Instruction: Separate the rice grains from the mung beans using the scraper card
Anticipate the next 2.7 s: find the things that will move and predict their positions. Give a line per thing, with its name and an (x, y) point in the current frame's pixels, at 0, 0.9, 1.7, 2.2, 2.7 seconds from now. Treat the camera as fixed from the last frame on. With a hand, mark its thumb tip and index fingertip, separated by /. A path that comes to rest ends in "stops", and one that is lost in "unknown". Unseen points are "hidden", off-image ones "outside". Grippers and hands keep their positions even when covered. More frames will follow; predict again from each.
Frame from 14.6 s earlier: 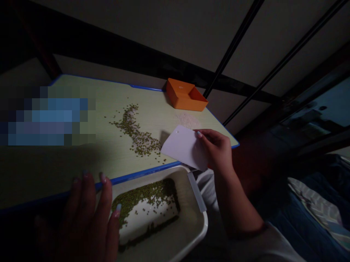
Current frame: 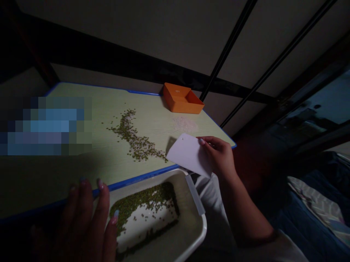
white scraper card: (189, 154) (187, 155) (195, 150) (198, 150) (175, 155)
right hand: (199, 140)/(197, 141) (196, 141)/(194, 140) (203, 136)/(201, 136) (216, 146)/(212, 145) (194, 162)/(185, 158)

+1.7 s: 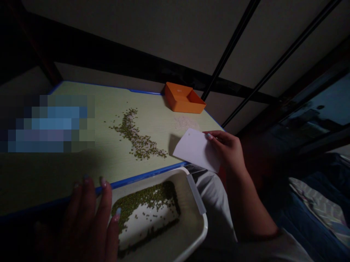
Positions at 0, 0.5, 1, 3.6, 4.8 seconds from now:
white scraper card: (196, 149) (200, 149) (177, 154) (171, 157) (176, 142)
right hand: (205, 135)/(203, 135) (218, 146)/(214, 145) (196, 162)/(187, 157) (190, 176)/(178, 165) (192, 156)/(181, 147)

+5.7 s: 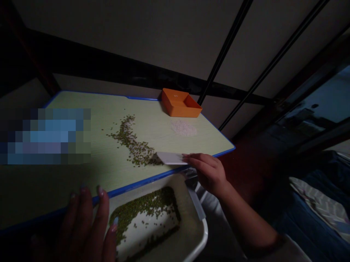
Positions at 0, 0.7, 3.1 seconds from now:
white scraper card: (173, 159) (183, 160) (187, 160)
right hand: (195, 165)/(183, 162) (205, 164)/(195, 161) (208, 162)/(196, 160)

